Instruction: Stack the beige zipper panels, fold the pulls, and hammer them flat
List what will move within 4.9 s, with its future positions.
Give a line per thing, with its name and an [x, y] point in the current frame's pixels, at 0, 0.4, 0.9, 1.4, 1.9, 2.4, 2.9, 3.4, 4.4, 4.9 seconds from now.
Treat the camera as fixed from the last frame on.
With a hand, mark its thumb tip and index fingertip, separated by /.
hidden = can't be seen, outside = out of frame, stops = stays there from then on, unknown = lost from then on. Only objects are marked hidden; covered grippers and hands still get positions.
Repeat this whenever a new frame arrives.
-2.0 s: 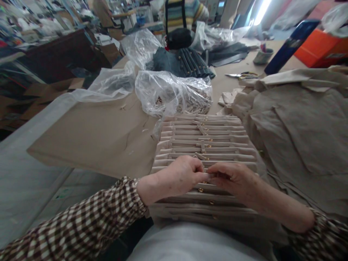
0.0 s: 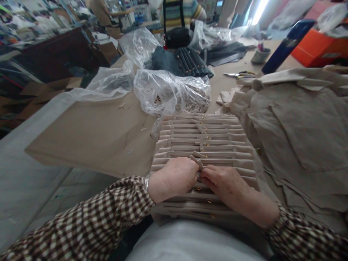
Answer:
beige zipper pull tab: hidden hidden [197, 164] [199, 162] [196, 177] stops
left hand: [194, 175]/[193, 177] [194, 175]/[192, 177] [205, 143]/[205, 163] [206, 152]/[200, 170] [193, 186]/[188, 192] [194, 183]/[188, 189] [192, 185]/[187, 189] [187, 185]/[185, 188] [189, 183]/[186, 186] [196, 152]/[194, 168]
right hand: [203, 175]/[202, 181] [202, 181]/[195, 182] [199, 165]/[196, 164] [203, 164]/[205, 171] [206, 187]/[202, 193] [206, 185]/[203, 191] [204, 186]/[201, 190] [204, 185]/[202, 188] [202, 192]/[198, 193] [200, 178]/[194, 179]

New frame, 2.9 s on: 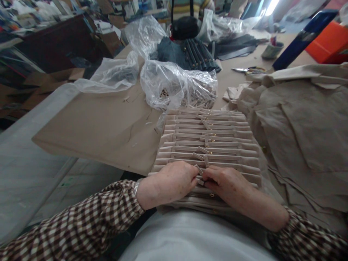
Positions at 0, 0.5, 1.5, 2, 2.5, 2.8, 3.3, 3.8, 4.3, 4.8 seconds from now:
beige zipper pull tab: [200, 171] [198, 170] [199, 172] [192, 180] stops
left hand: [196, 179]/[191, 183] [191, 179]/[189, 182] [193, 177]/[190, 181] [203, 147]/[199, 163] [208, 148]/[206, 162] [217, 179]/[210, 186] [209, 194]/[200, 194] [205, 188]/[201, 193] [214, 149]/[214, 168] [223, 181]/[213, 189]
right hand: [208, 181]/[205, 185] [207, 180]/[205, 183] [206, 187]/[201, 188] [206, 173]/[200, 173] [206, 168]/[200, 169] [216, 180]/[218, 183] [220, 193]/[215, 200] [218, 190]/[213, 193] [200, 190]/[196, 183] [224, 178]/[222, 184]

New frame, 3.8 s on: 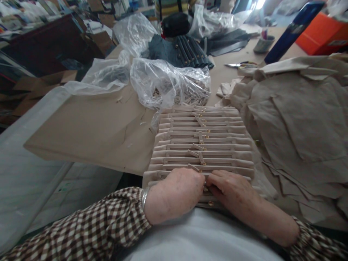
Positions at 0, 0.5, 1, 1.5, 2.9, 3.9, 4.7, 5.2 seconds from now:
left hand: [200, 185]/[197, 189] [207, 145]/[208, 164] [216, 176]/[207, 184] [213, 212]/[207, 220] [159, 90]/[159, 94] unknown
right hand: [214, 185]/[209, 189] [193, 186]/[190, 180] [217, 173]/[215, 179] [219, 212]/[222, 219] unknown

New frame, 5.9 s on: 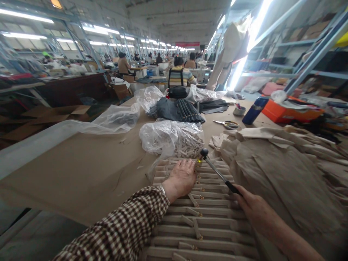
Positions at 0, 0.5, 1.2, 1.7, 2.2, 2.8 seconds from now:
black-handled mallet with yellow tip: [220, 175] [224, 175] [219, 190] [226, 193] [241, 209] [234, 192]
left hand: [195, 174]/[195, 163] [195, 175]/[194, 163] [191, 173]/[194, 163] [192, 173]/[194, 162] [199, 195]/[195, 177] [195, 190]/[194, 174]
right hand: [235, 193]/[227, 188] [238, 197]/[231, 188] [238, 211]/[231, 203] [246, 218]/[238, 212] [262, 242]/[254, 236] [248, 219]/[241, 212]

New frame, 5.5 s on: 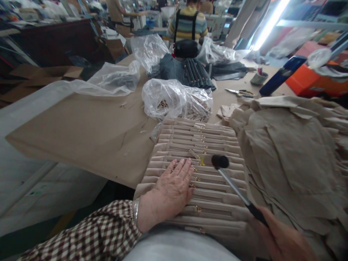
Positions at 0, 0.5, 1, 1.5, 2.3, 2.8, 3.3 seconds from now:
stack of beige zipper panels: [196, 173] [196, 173] [196, 173] [195, 170] [196, 153] stops
black-handled mallet with yellow tip: [239, 193] [241, 198] [242, 204] [212, 168] [228, 151] [228, 184] [225, 178]
left hand: [194, 187]/[194, 167] [193, 188]/[193, 167] [199, 225]/[196, 179] [200, 203]/[193, 168] [195, 181]/[192, 161] [193, 177]/[190, 158] [192, 177]/[191, 158]

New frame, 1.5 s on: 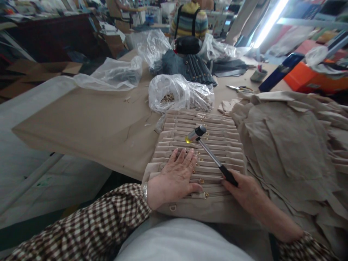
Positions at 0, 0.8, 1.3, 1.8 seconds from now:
stack of beige zipper panels: [198, 159] [198, 144] stops
black-handled mallet with yellow tip: [214, 158] [229, 141] [229, 173] [226, 167]
left hand: [203, 189]/[196, 158] [198, 170]/[194, 152] [196, 167]/[193, 149] [195, 167]/[194, 149]
right hand: [224, 180]/[219, 176] [239, 161]/[232, 159] [244, 191]/[239, 187] [243, 189]/[240, 188]

